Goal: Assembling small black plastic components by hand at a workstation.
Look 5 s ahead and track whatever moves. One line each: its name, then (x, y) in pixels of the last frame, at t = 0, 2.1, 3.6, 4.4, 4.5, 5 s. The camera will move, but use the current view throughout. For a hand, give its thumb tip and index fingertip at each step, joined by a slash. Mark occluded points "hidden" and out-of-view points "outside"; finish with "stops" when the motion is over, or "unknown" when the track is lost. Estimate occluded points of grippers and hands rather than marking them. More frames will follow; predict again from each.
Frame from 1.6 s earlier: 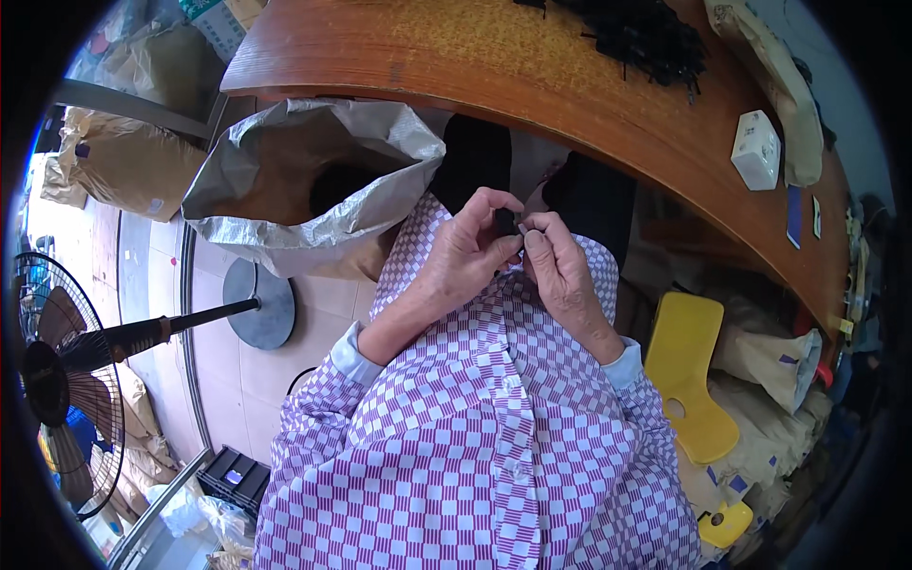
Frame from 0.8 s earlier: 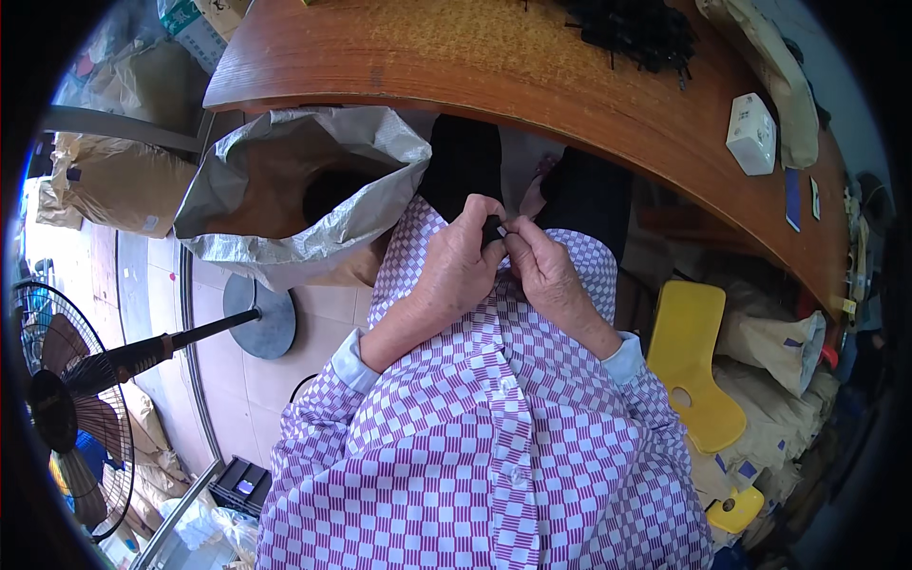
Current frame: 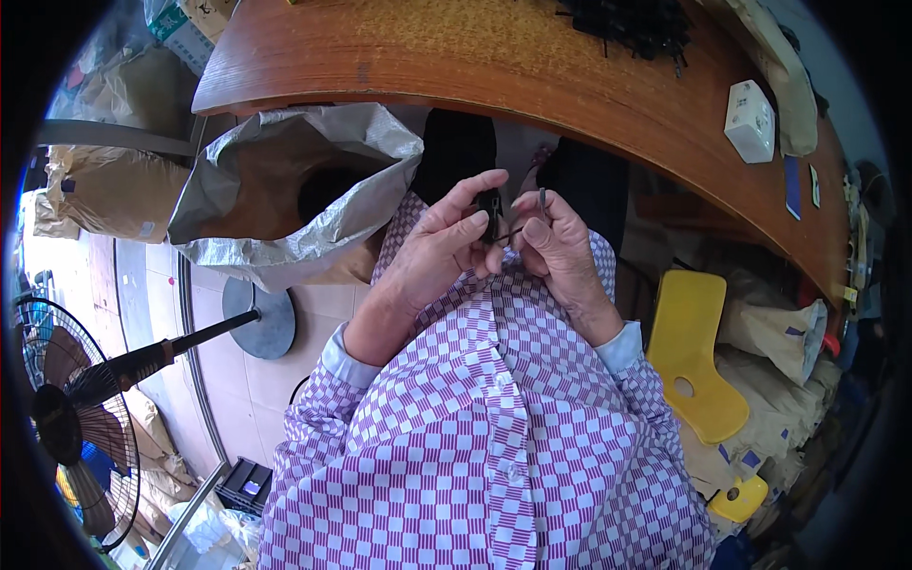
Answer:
small metal trimming blade: (542, 202) hidden (519, 90) (570, 73) (565, 71) (558, 86)
small black plastic component: hidden outside (499, 106) (497, 106) (500, 111) (518, 123)
left hand: (481, 211)/(498, 176) (346, 158)/(344, 106) (507, 105)/(505, 80) (497, 69)/(509, 51) (502, 70)/(516, 54) (528, 121)/(537, 83)
right hand: (531, 219)/(517, 209) (528, 18)/outside (528, 94)/(514, 96) (558, 85)/(539, 82) (556, 81)/(537, 79) (545, 88)/(529, 80)

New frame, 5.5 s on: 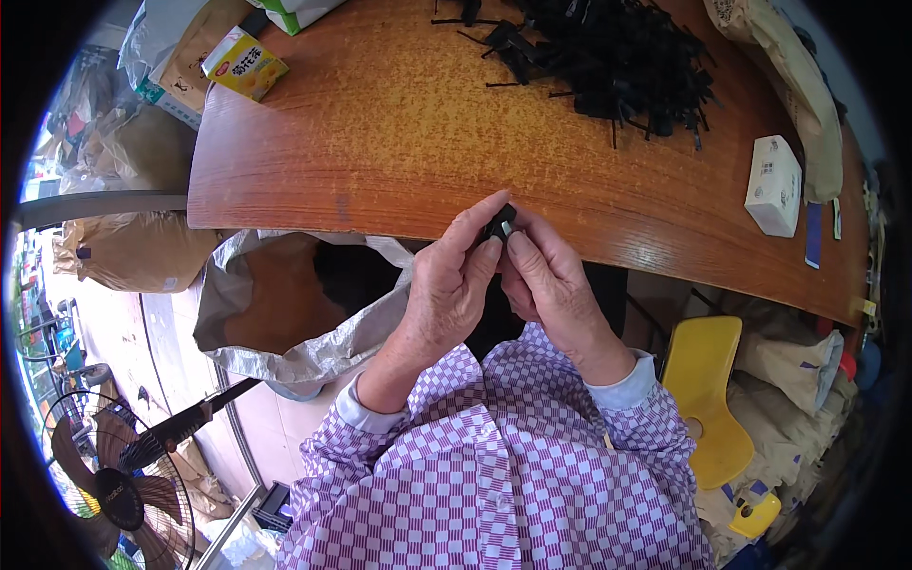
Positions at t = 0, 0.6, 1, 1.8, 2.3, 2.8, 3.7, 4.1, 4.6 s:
yellow and white drink carton with straw: (245, 64) (245, 64) (241, 67) (790, 119) hidden hidden hidden hidden hidden
small metal trimming blade: (507, 229) (492, 154) (483, 111) hidden hidden hidden hidden hidden hidden
left hand: (495, 241)/(500, 195) (360, 303)/(354, 268) (265, 98)/(227, 81) (689, 208)/(720, 81) (770, 145)/(780, 70) outside outside outside outside
right hand: (519, 232)/(491, 211) (461, 199)/(446, 190) (489, 115)/(488, 109) (575, 78)/(507, 41) (805, 147)/(814, 104) unknown

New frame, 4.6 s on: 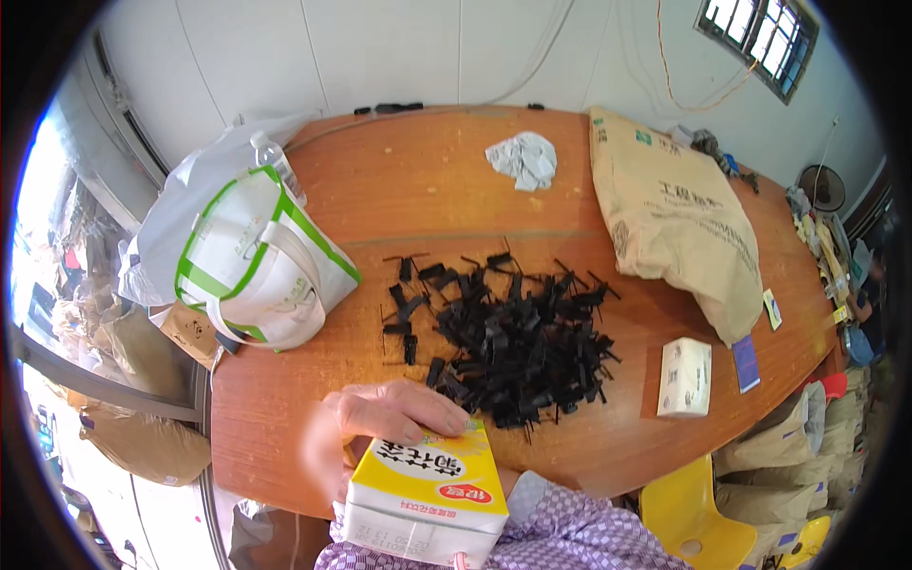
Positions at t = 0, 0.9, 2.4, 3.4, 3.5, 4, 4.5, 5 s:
yellow and white drink carton with straw: (426, 494) (434, 495) (419, 481) (432, 476) (431, 477) (430, 476) (420, 476) (431, 475)
left hand: (392, 508)/(416, 436) (402, 491)/(421, 440) (379, 496)/(410, 416) (412, 469)/(420, 417) (414, 470)/(418, 416) (417, 472)/(419, 414) (405, 474)/(410, 411) (418, 467)/(422, 411)
right hand: (442, 423)/(421, 409) (430, 417)/(412, 404) (422, 424)/(410, 412) (417, 433)/(407, 418) (415, 434)/(406, 419) (417, 436)/(410, 421) (414, 433)/(407, 418) (419, 431)/(415, 416)

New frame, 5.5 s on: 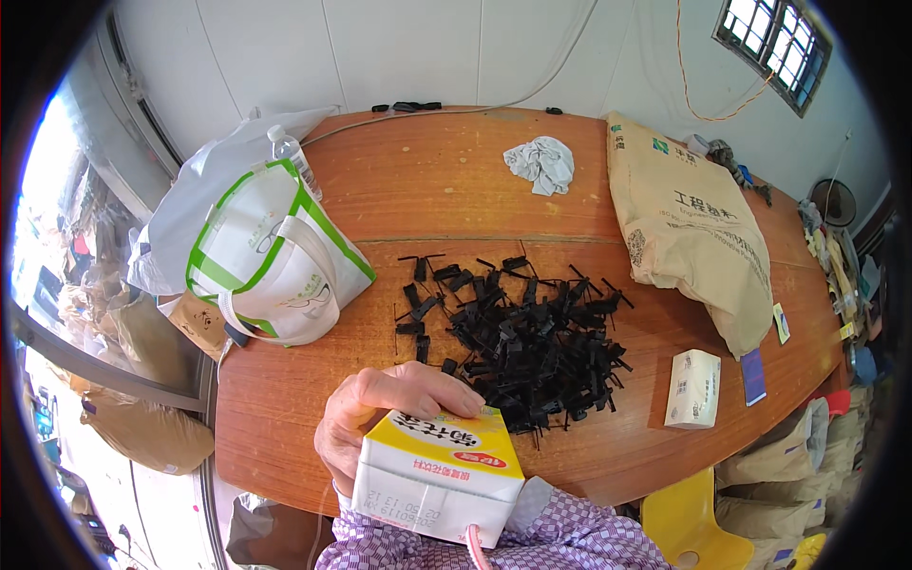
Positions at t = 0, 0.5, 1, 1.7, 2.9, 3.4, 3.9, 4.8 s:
yellow and white drink carton with straw: (439, 475) (440, 492) (405, 502) hidden outside (257, 434) (259, 376) (262, 378)
small metal trimming blade: hidden hidden hidden hidden hidden hidden (401, 413) (417, 455)
small black plastic component: (422, 348) (422, 348) (422, 348) (422, 348) (422, 348) (422, 348) (422, 348) (380, 349)
left hand: (409, 477)/(428, 410) (424, 469)/(438, 429) (380, 470)/(415, 428) outside outside/(213, 538) (284, 433)/(259, 421) (270, 389)/(253, 364) (388, 370)/(386, 361)
right hand: (428, 440)/(424, 425) (433, 438)/(430, 422) (415, 448)/(410, 432) (415, 399)/(417, 401) (414, 395)/(420, 400) (411, 411)/(415, 413) (401, 418)/(403, 416) (401, 427)/(402, 422)

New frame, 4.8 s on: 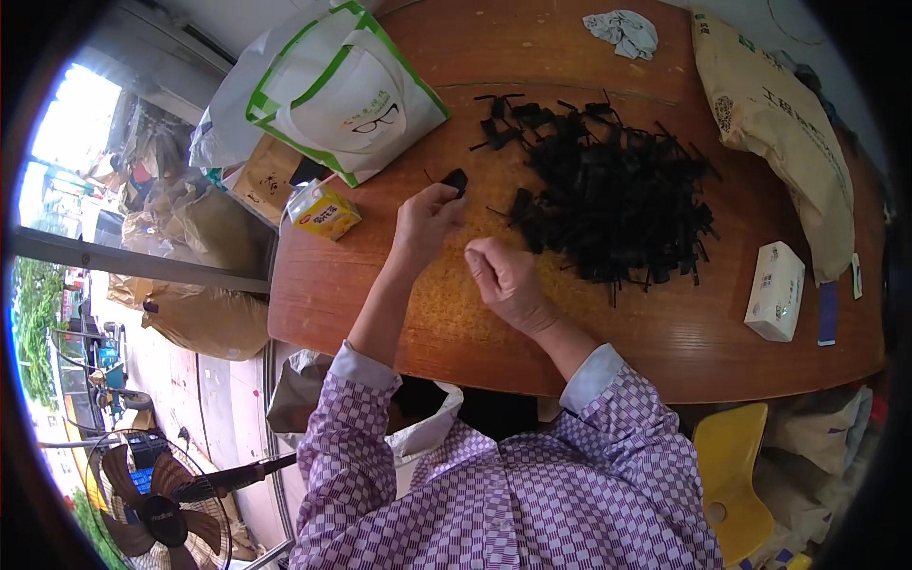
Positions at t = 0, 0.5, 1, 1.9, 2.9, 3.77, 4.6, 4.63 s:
small metal trimming blade: (481, 292) (488, 321) (514, 428) (505, 447) (523, 452) (490, 449) stops
small black plastic component: (453, 182) (472, 362) (495, 452) (495, 458) (499, 475) (480, 458) (369, 402) (371, 402)
left hand: (461, 206)/(459, 199) (467, 382)/(477, 372) (508, 455)/(499, 419) (497, 453)/(505, 438) (501, 473)/(510, 445) (486, 447)/(486, 437) (373, 396)/(364, 380) (376, 396)/(366, 380)
right hand: (467, 260)/(469, 253) (485, 330)/(472, 342) (507, 438)/(497, 433) (505, 454)/(499, 433) (512, 466)/(512, 459) (496, 453)/(494, 443) (482, 457)/(485, 443) (483, 456)/(486, 442)

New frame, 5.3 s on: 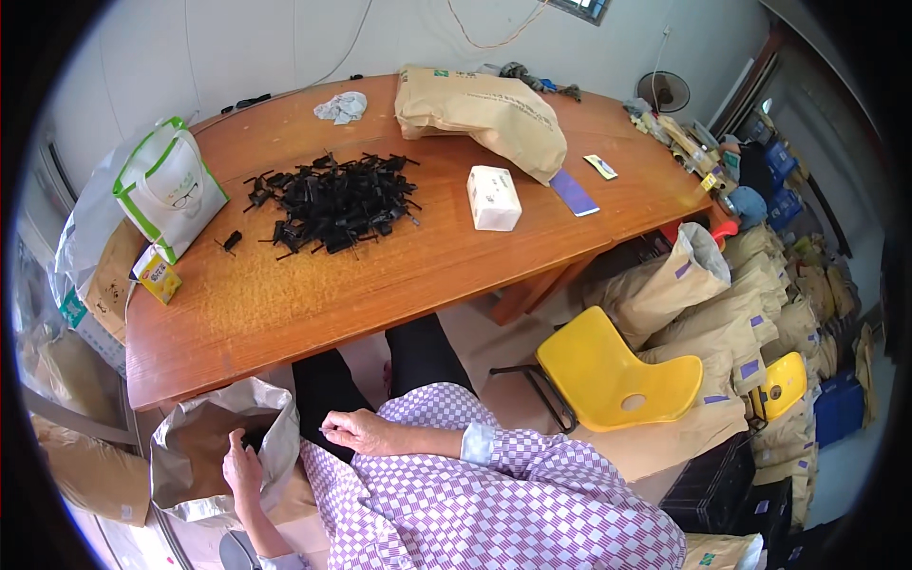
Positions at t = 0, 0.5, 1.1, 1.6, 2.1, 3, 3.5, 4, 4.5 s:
small metal trimming blade: (329, 427) (332, 423) (330, 429) (334, 354) (350, 307) (348, 302) (347, 300) (340, 317) (334, 334)
small black plastic component: (232, 241) (232, 241) (232, 241) (232, 241) (232, 241) (315, 313) (330, 304) (321, 325) (317, 321)
left hand: (248, 449)/(240, 431) (261, 440)/(256, 435) (278, 473)/(251, 444) (266, 451)/(261, 445) (230, 271)/(233, 252) (332, 351)/(320, 343) (345, 355)/(338, 337) (341, 348)/(333, 321) (333, 343)/(325, 317)
right hand: (327, 436)/(328, 431) (328, 433)/(329, 428) (327, 436)/(326, 430) (337, 360)/(336, 361) (343, 311)/(345, 311) (326, 319)/(323, 317) (339, 317)/(335, 313) (343, 327)/(335, 328) (335, 333)/(328, 327)

